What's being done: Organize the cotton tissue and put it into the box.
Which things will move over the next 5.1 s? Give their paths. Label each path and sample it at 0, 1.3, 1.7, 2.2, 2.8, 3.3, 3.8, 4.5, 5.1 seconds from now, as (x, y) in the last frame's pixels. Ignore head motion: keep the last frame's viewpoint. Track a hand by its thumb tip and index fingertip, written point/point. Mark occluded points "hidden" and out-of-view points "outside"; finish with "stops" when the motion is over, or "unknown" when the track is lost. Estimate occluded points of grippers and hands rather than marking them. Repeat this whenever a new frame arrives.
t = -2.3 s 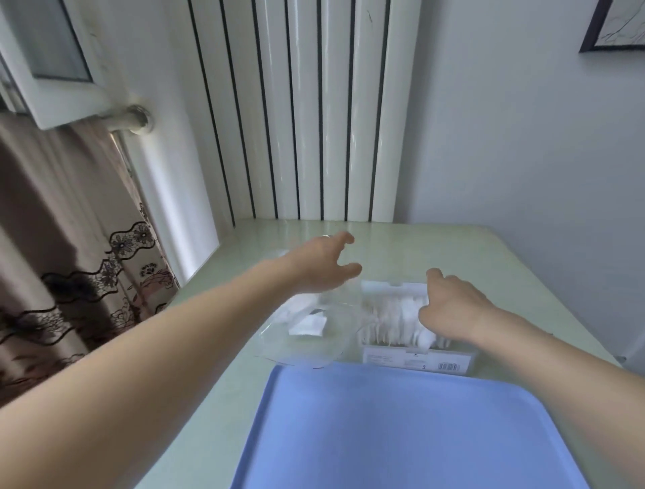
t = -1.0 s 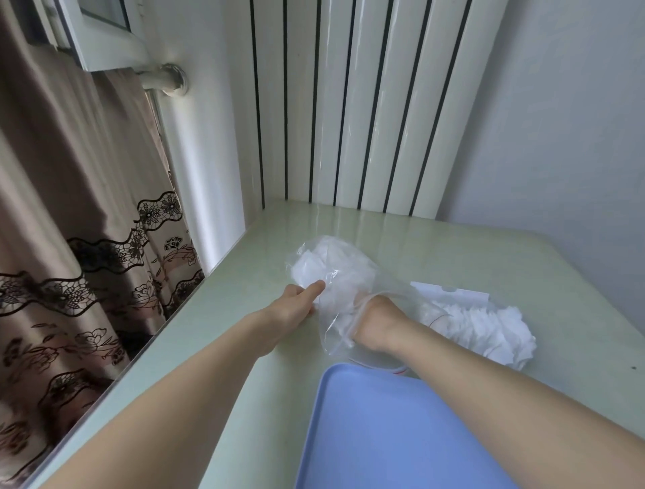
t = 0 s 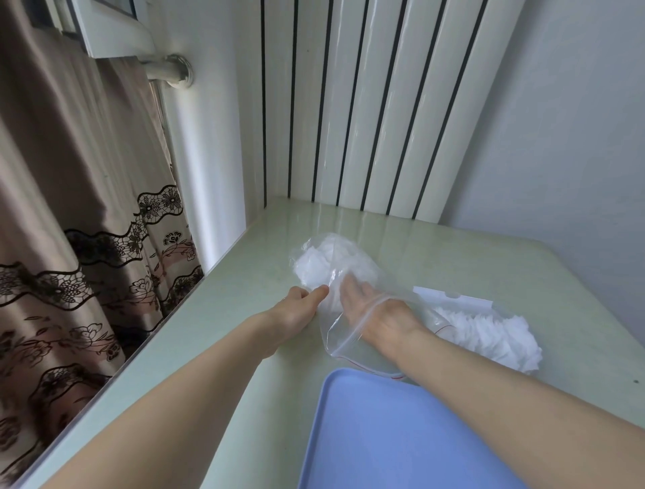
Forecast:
clear zip bag of cotton pads: (345, 285) (361, 278) stops
small stack of white cotton pads: hidden (484, 325) (523, 327) (524, 333) (515, 321) (518, 320) (551, 310) (563, 327) (518, 344)
left hand: (325, 285)/(316, 301) (455, 269)/(452, 237) (529, 307)/(516, 306) (500, 313)/(527, 317) (477, 307)/(506, 307) (509, 312)/(508, 308) (543, 299)/(536, 292) (530, 371)/(523, 361) (493, 346)/(506, 344)
right hand: (356, 307)/(331, 283) (487, 333)/(477, 309) (540, 338)/(533, 303) (553, 322)/(560, 322) (541, 323)/(551, 316) (541, 322)/(548, 309) (565, 310)/(558, 308) (581, 326)/(570, 317) (518, 326)/(539, 315)

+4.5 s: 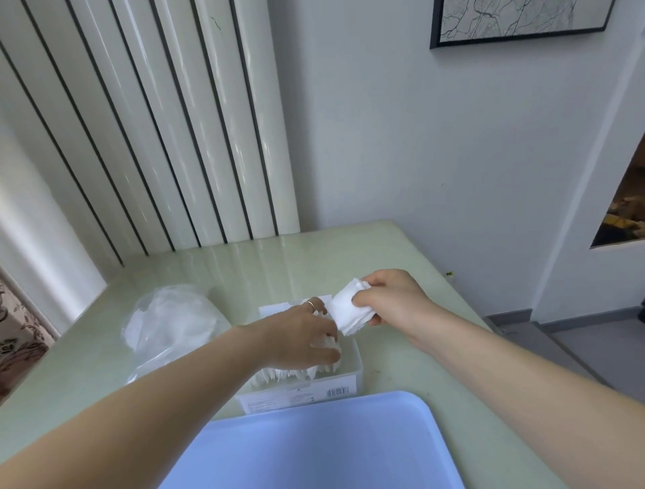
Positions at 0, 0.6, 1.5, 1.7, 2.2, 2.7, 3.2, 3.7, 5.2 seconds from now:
clear zip bag of cotton pads: (181, 333) (181, 333) (181, 333) (181, 333) (177, 337) (170, 340) (179, 341) (162, 331) (162, 331)
small stack of white cotton pads: (349, 308) (319, 337) hidden hidden hidden hidden hidden hidden hidden
small stack of white cotton pads: hidden hidden hidden hidden hidden hidden (166, 391) (205, 352) (238, 339)
left hand: (337, 356)/(336, 348) (313, 343)/(319, 338) (241, 329)/(228, 274) (159, 321)/(136, 299) (150, 343)/(141, 326) (154, 358)/(155, 339) (151, 356)/(150, 342) (191, 341)/(197, 325) (198, 330)/(218, 330)
right hand: (360, 301)/(353, 296) (317, 320)/(328, 304) (320, 318)/(320, 297) (231, 370)/(227, 383) (201, 378)/(166, 334) (196, 324)/(196, 318) (189, 394)/(172, 386) (202, 358)/(191, 343) (255, 332)/(247, 331)

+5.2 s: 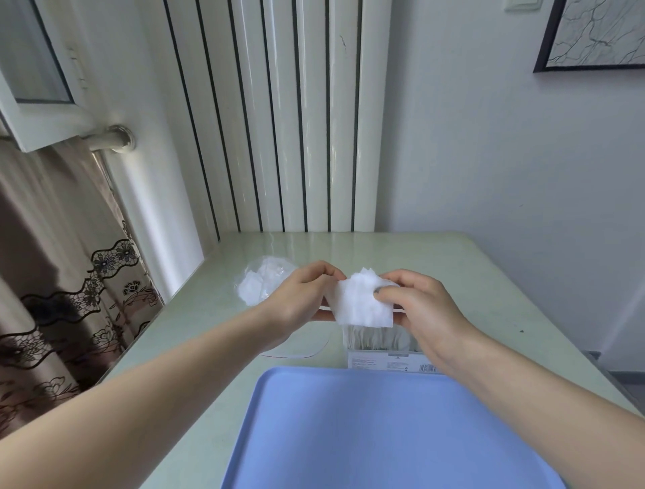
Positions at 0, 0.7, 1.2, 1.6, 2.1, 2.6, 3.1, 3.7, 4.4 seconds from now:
small stack of white cotton pads: (363, 299) (360, 300) (378, 279) (440, 271) (452, 286) (426, 295) (415, 322) (417, 323) hidden
left hand: (331, 287)/(347, 290) (349, 277)/(349, 284) (364, 272)/(361, 268) (413, 275)/(413, 261) (432, 332)/(442, 317) (413, 331)/(417, 319) (399, 330)/(395, 319) (431, 329)/(417, 301) (409, 313)/(398, 277)
right hand: (379, 296)/(371, 294) (369, 294)/(370, 281) (379, 283)/(369, 287) (448, 272)/(442, 272) (461, 275)/(463, 277) (427, 286)/(436, 276) (421, 305)/(423, 291) (418, 313)/(411, 301) (434, 277)/(425, 264)

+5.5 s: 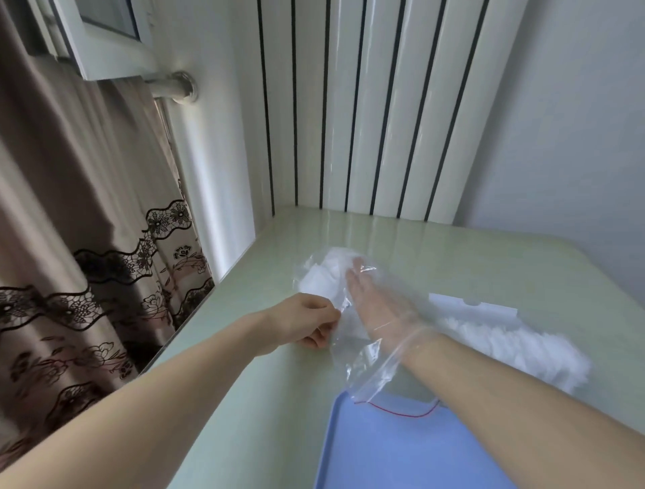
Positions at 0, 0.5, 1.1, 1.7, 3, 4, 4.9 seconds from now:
clear zip bag of cotton pads: (355, 308) (359, 302) (503, 369) (503, 369) (503, 369) (503, 369) (395, 347)
small stack of white cotton pads: hidden hidden (479, 355) (492, 336) (456, 350) (466, 372) hidden
left hand: (335, 317)/(332, 329) (324, 294)/(338, 290) (412, 262)/(412, 252) (488, 329)/(493, 302) (455, 390)/(429, 378) (451, 386)/(427, 378) (319, 321)/(314, 325)
right hand: (360, 293)/(349, 272) (367, 302)/(358, 284) (488, 369)/(465, 360) (508, 332)/(495, 294) (485, 352)/(470, 328) (486, 358)/(461, 365) (380, 406)/(343, 373)

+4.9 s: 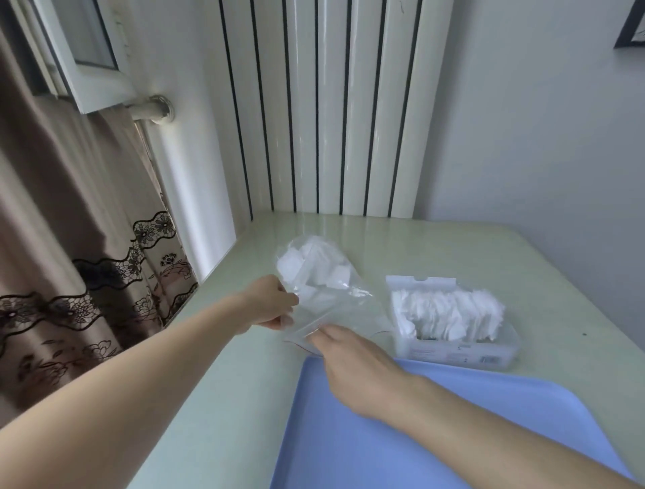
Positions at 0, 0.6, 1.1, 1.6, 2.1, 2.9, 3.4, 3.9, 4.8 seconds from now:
clear zip bag of cotton pads: (322, 287) (306, 273) (307, 270) (310, 275) (312, 276) (315, 275) (317, 272) stops
small stack of white cotton pads: hidden hidden hidden (311, 291) (322, 296) (313, 296) (321, 286) (325, 292) (335, 308)
left hand: (290, 300)/(286, 303) (287, 276)/(284, 290) (291, 294)/(291, 305) (291, 297)/(295, 307) (294, 297)/(293, 307) (293, 298)/(294, 305) (303, 254)/(292, 278) (309, 272)/(309, 282) (290, 268)/(296, 275)
right hand: (338, 358)/(309, 337) (329, 314)/(320, 318) (298, 292)/(304, 285) (316, 283)/(315, 277) (325, 292)/(327, 280) (316, 295)/(327, 284) (331, 278)/(325, 272) (326, 270)/(331, 250) (351, 304)/(356, 299)

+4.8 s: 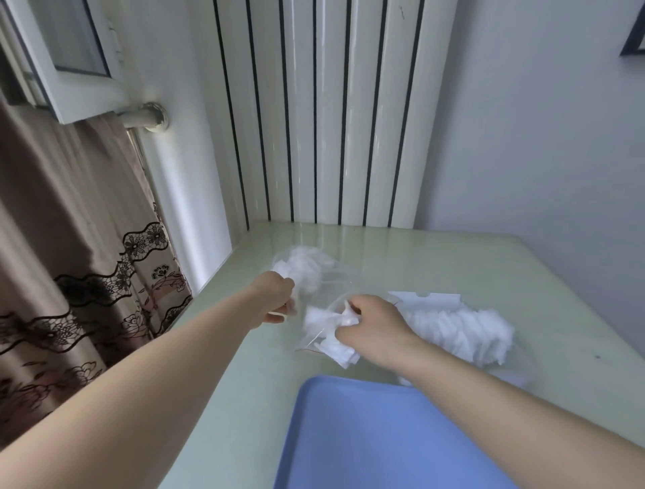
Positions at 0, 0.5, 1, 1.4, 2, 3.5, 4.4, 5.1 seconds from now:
clear zip bag of cotton pads: (314, 287) (329, 290) stops
small stack of white cotton pads: (335, 333) (424, 345) (441, 344) (430, 351) (425, 349) (433, 314) (429, 308) (411, 303)
left hand: (286, 286)/(293, 293) (397, 353)/(417, 320) (398, 341)/(401, 325) (389, 323)/(395, 316) (378, 316)/(383, 316) (392, 314)/(398, 303) (430, 315)/(431, 309) (395, 299)/(415, 296)
right hand: (351, 328)/(356, 324) (433, 357)/(407, 335) (466, 350)/(446, 334) (438, 353)/(428, 340) (431, 351)/(430, 340) (458, 306)/(452, 290) (461, 284)/(460, 278) (435, 303)/(433, 296)

